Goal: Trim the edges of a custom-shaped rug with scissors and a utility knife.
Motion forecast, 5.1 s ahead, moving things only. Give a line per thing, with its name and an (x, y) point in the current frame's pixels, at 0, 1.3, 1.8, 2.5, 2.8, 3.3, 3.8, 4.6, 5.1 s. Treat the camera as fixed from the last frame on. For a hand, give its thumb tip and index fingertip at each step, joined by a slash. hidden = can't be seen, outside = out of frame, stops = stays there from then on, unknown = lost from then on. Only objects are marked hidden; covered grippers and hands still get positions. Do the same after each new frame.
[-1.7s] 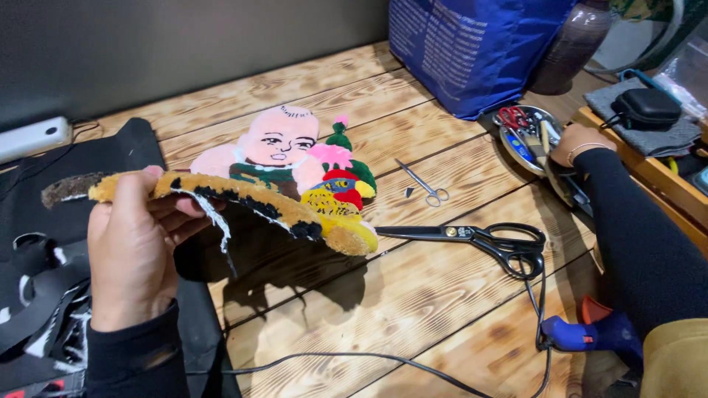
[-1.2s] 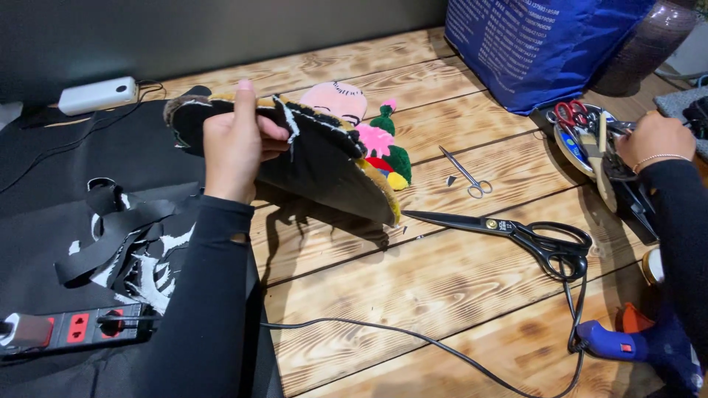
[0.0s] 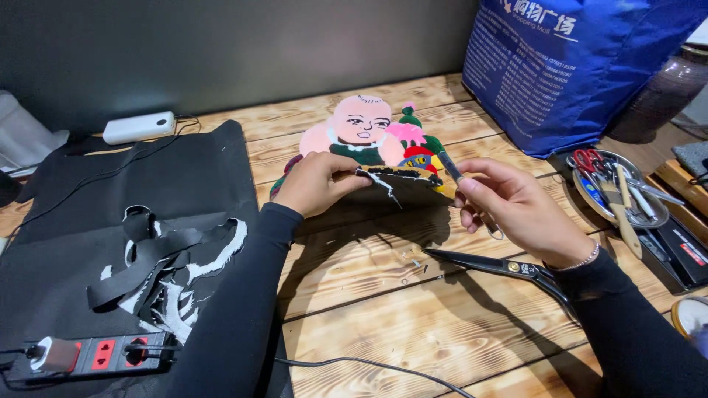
tufted baby-and-rooster rug with black backing: (371, 153) (361, 169) (361, 171) (363, 151) (350, 139) (352, 141) (359, 133) stops
slim silver utility knife: (459, 180) (492, 208) (454, 203) (418, 152) (414, 123) (405, 142) (381, 170) (371, 168) (367, 171)
left hand: (365, 181)/(357, 172) (361, 210)/(358, 198) (360, 215)/(355, 210) (378, 180)/(373, 163) (378, 178)/(386, 156) (364, 175)/(378, 166) (362, 153)/(362, 146) (358, 147)/(355, 140) (355, 145)/(352, 138)
right hand: (465, 187)/(448, 179) (503, 230)/(492, 226) (480, 223)/(468, 235) (429, 183)/(422, 180) (419, 155)/(411, 150) (413, 164)/(408, 163) (384, 192)/(389, 195) (369, 190)/(369, 199) (364, 188)/(363, 199)

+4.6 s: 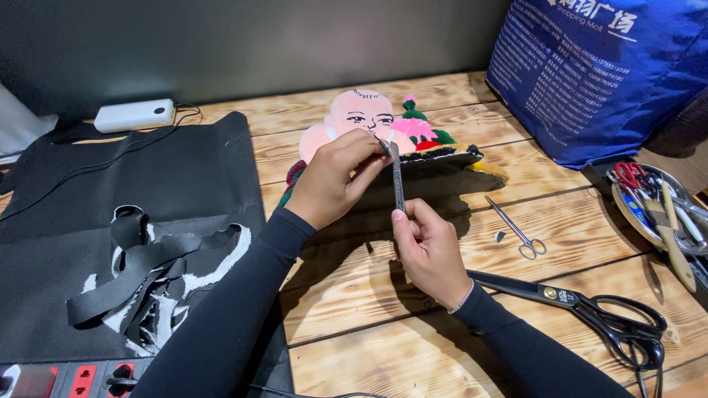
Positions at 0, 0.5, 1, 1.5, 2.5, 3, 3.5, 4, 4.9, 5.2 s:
tufted baby-and-rooster rug with black backing: (387, 149) (388, 147) (388, 146) (381, 156) (370, 176) (377, 170) (371, 164) (378, 152) (494, 154) (471, 223)
slim silver utility knife: (398, 188) (393, 192) (393, 187) (406, 159) (387, 199) (399, 193) (380, 178) (383, 158) (585, 111) (692, 137)
left hand: (384, 163)/(381, 155) (381, 160)/(377, 152) (379, 158)/(376, 149) (375, 197)/(378, 183) (372, 208)/(376, 206) (373, 204)/(374, 180) (361, 200)/(367, 184) (355, 167)/(349, 158) (462, 54)/(454, 48) unknown
right hand: (394, 214)/(394, 224) (389, 212)/(386, 224) (388, 210)/(385, 221) (402, 185)/(403, 184) (396, 217)/(395, 213) (400, 209)/(398, 206) (389, 198)/(387, 196) (391, 180)/(385, 184) (581, 134)/(552, 153) (690, 159)/(638, 181)

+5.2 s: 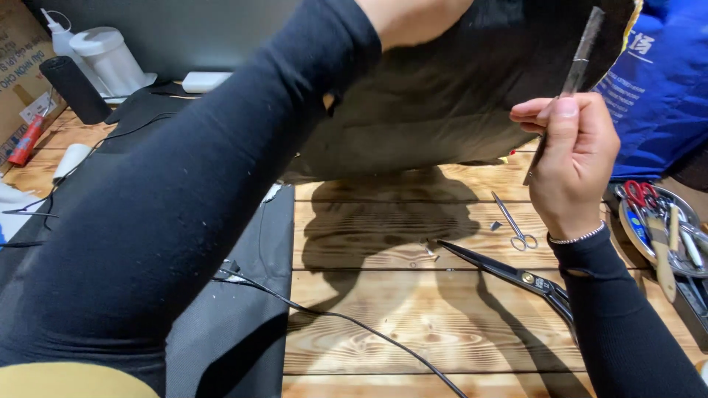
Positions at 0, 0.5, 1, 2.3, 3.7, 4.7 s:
tufted baby-and-rooster rug with black backing: (430, 153) (418, 224) (400, 244) (394, 235) (399, 230) (400, 224)
slim silver utility knife: (570, 86) (501, 171) (432, 228) (394, 226) (386, 231) (379, 233)
right hand: (563, 99)/(542, 123) (507, 186)/(489, 201) (434, 223)/(421, 243) (402, 239)/(394, 222) (390, 245)/(388, 222) (379, 241)/(376, 221)

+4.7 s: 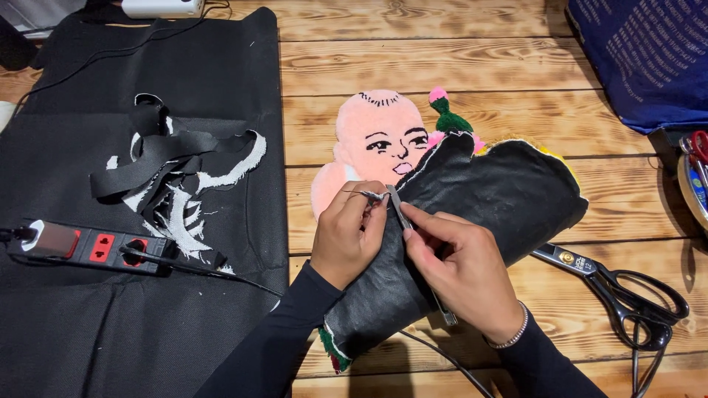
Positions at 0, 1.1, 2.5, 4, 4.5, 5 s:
left hand: (383, 203)/(382, 192) (386, 225)/(380, 204) (378, 206)/(374, 194) stops

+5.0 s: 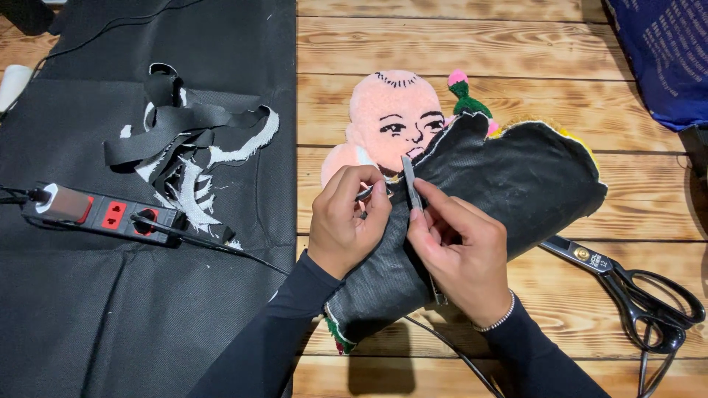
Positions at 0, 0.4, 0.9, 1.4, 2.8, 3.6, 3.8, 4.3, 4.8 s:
slim silver utility knife: (416, 202) (417, 202) (406, 209) (406, 209) (412, 209) (409, 212) (409, 212) (404, 210) (411, 216)
left hand: (381, 186)/(378, 180) (392, 190)/(392, 176) (386, 187)/(382, 177) (387, 188)/(383, 180) (389, 191)/(384, 178) (385, 190)/(380, 182) stops
right hand: (414, 216)/(417, 183) (416, 215)/(419, 181) (404, 227)/(406, 194) (407, 227)/(407, 196) (414, 222)/(412, 188) (411, 227)/(406, 194) (411, 228)/(405, 196) (409, 226)/(400, 195) (414, 231)/(402, 200)

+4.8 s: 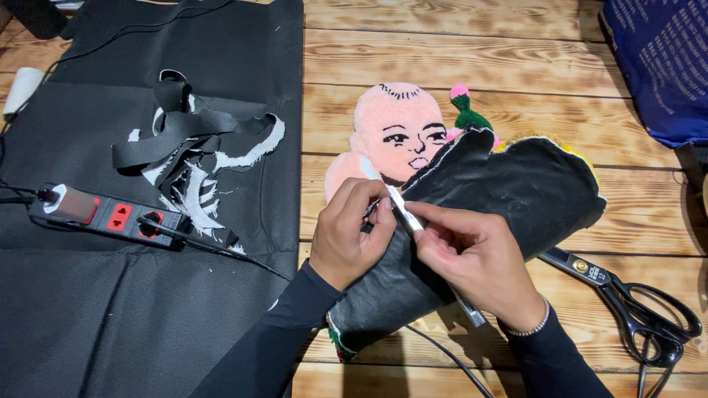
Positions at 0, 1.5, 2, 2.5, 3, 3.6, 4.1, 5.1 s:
left hand: (386, 202)/(384, 192) (391, 202)/(387, 192) (392, 202)/(386, 192) (389, 202)/(383, 194) (395, 205)/(390, 194) (393, 204)/(389, 191) (393, 205)/(388, 192) (269, 160)/(267, 143)
right hand: (417, 240)/(406, 209) (423, 239)/(415, 207) (421, 237)/(411, 207) (412, 232)/(404, 204) (416, 236)/(406, 204) (412, 237)/(404, 204) (413, 237)/(404, 205) (420, 222)/(416, 189)

